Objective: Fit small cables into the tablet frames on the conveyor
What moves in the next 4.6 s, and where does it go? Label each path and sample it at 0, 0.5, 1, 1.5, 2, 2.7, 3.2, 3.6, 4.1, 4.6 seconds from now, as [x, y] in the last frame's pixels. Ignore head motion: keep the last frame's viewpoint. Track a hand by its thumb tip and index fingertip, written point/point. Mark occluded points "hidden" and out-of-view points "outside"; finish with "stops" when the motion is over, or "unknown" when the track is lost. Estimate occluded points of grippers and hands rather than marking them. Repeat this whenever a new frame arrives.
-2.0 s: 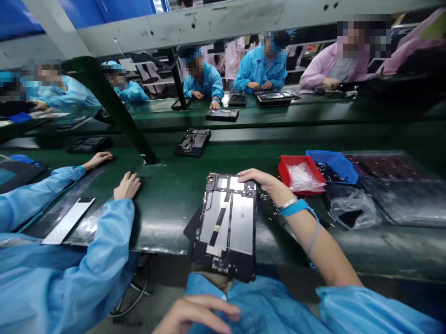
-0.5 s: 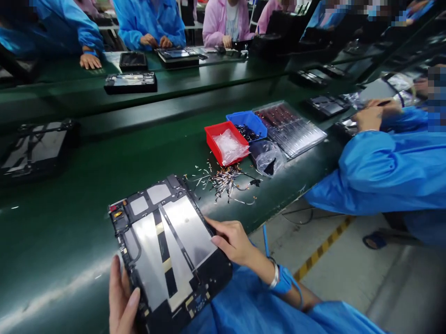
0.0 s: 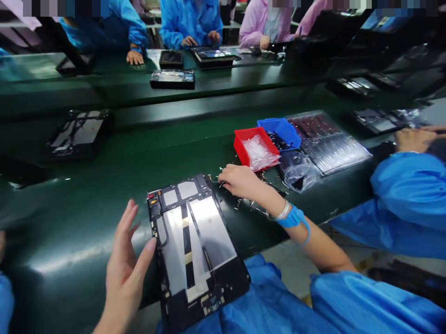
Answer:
small black cable: [220, 182] [226, 180] [214, 177] [220, 181] [215, 181] [214, 181] [217, 182] [177, 202] [159, 245] [165, 238]
left hand: [157, 234]/[143, 206] [212, 179]/[214, 160] [216, 185]/[221, 182] [215, 184]/[225, 178] [218, 182]/[221, 172] [213, 185]/[224, 185] [214, 182]/[216, 189] [150, 212]/[161, 208] [143, 266]/[146, 254] [156, 286]/[155, 261]
right hand: [227, 183]/[222, 184] [234, 177]/[235, 179] [219, 176]/[215, 177] [247, 155]/[242, 157] [214, 175]/[216, 181] [216, 183]/[209, 183] [233, 167]/[224, 164] [198, 191]/[196, 193] [157, 236]/[163, 228] [164, 227]/[165, 222]

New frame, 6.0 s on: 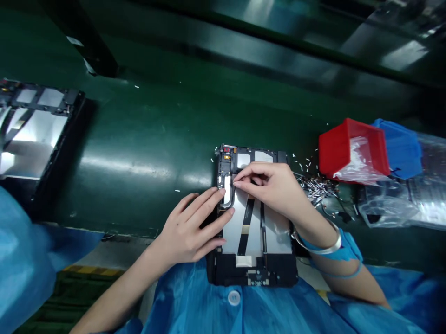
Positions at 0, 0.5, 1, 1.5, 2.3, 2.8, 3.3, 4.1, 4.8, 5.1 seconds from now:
black tablet frame with silver panel: [254, 218] [254, 218] [254, 218] [254, 218] [254, 218] [236, 87] [156, 33] stops
small black cable: hidden hidden hidden hidden hidden hidden hidden hidden [444, 143] [343, 159]
left hand: [225, 238]/[230, 212] [228, 248]/[230, 212] [230, 250]/[230, 212] [237, 246]/[238, 199] [222, 261]/[217, 218] [241, 103]/[247, 90] unknown
right hand: [233, 182]/[234, 183] [232, 181]/[233, 183] [232, 180]/[232, 184] [279, 166]/[273, 163] [285, 227]/[283, 201] [404, 209]/[380, 197] [375, 209]/[362, 204] [422, 160]/[403, 160] outside/[418, 142] [357, 158]/[334, 150]

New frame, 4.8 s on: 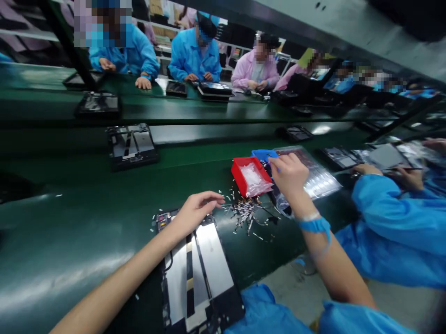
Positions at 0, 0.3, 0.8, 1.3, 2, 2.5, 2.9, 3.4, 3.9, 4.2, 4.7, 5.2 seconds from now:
small black cable: [269, 162] [218, 198] [224, 194] [215, 202] [215, 204] [135, 260] [135, 260] [118, 280] [147, 279] [160, 268] [162, 269] [165, 266]
left hand: [221, 200]/[225, 199] [225, 200]/[226, 206] [219, 201]/[227, 195] [216, 207]/[218, 182] [217, 211]/[215, 187] [133, 284]/[134, 257] [117, 271]/[120, 264] [111, 281]/[114, 268] [149, 279]/[152, 276] [143, 302]/[148, 283] [159, 307]/[163, 281] [159, 303]/[163, 275]
right hand: [271, 161]/[265, 163] [224, 195]/[215, 193] [235, 183]/[231, 185] [214, 206]/[212, 206] [221, 198]/[213, 202] [171, 250]/[171, 242] [165, 240]/[163, 242] [136, 261]/[138, 267] [147, 270]/[148, 239] [166, 262]/[164, 249] [169, 259]/[170, 259] [172, 257]/[170, 260]

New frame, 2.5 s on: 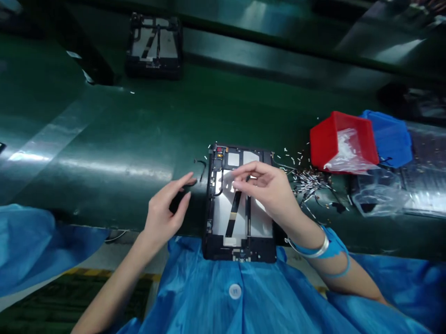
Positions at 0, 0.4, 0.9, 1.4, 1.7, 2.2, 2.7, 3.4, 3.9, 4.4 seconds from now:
small black cable: [202, 170] [202, 170] [178, 183] [208, 194] [215, 192] [216, 194] [217, 193] [217, 192] [220, 190] [221, 189]
left hand: [189, 192]/[194, 172] [176, 177]/[178, 171] [172, 181]/[174, 173] [206, 196]/[207, 195] [194, 209]/[200, 198] [204, 219]/[210, 203] [205, 216]/[211, 198] [203, 216]/[210, 201] [214, 221]/[215, 199] [213, 221]/[217, 200]
right hand: [233, 182]/[233, 174] [226, 170]/[223, 171] [192, 176]/[192, 182] [208, 188]/[209, 161] [219, 190]/[218, 178] [221, 189]/[222, 189] [222, 189]/[220, 190] [222, 186]/[221, 190] [224, 184]/[225, 185] [225, 182]/[223, 183]

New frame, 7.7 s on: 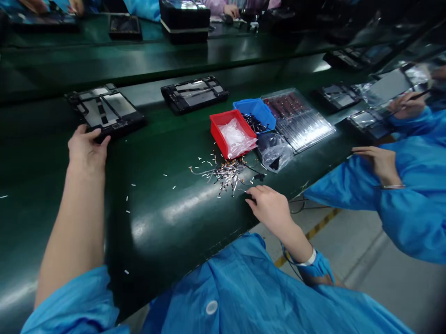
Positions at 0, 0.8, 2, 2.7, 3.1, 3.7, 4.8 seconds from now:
black tablet frame with silver panel: [106, 109] outside stops
small black cable: hidden [212, 193] [201, 185] [216, 216] [204, 213] [198, 214] [202, 202]
left hand: [105, 134]/[85, 115] [210, 195]/[211, 205] [204, 187]/[204, 186] [204, 224]/[198, 232] [187, 222]/[190, 225] [183, 217]/[186, 211] [210, 235]/[211, 214]
right hand: [251, 197]/[249, 197] [215, 193]/[217, 198] [203, 185]/[199, 188] [263, 172]/[260, 175] [259, 178]/[256, 180] [261, 190]/[259, 191] [203, 200]/[201, 202]

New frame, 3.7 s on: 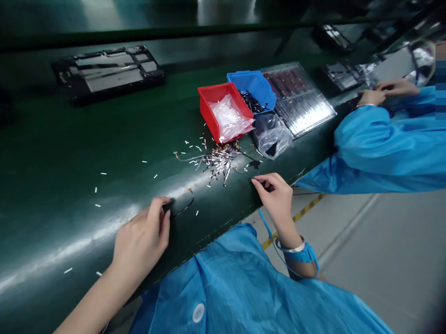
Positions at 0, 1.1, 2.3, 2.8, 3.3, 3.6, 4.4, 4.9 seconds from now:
black tablet frame with silver panel: [110, 72] [110, 72] [110, 72] [110, 72] [8, 52] [62, 65] [153, 196] [153, 196]
small black cable: [184, 207] [189, 193] [182, 216] [165, 170] [164, 174] [171, 171] [108, 206] [113, 203]
left hand: [166, 211]/[169, 204] [198, 228]/[199, 206] [147, 216]/[154, 205] outside outside [25, 74]/[48, 87] [159, 300]/[181, 286] [109, 245]/[108, 223]
right hand: [255, 179]/[253, 179] [190, 190]/[188, 193] [186, 209]/[190, 214] [172, 165]/[163, 168] [179, 163]/[166, 164] [182, 161]/[173, 164] [108, 218]/[103, 198] [113, 201]/[103, 194]

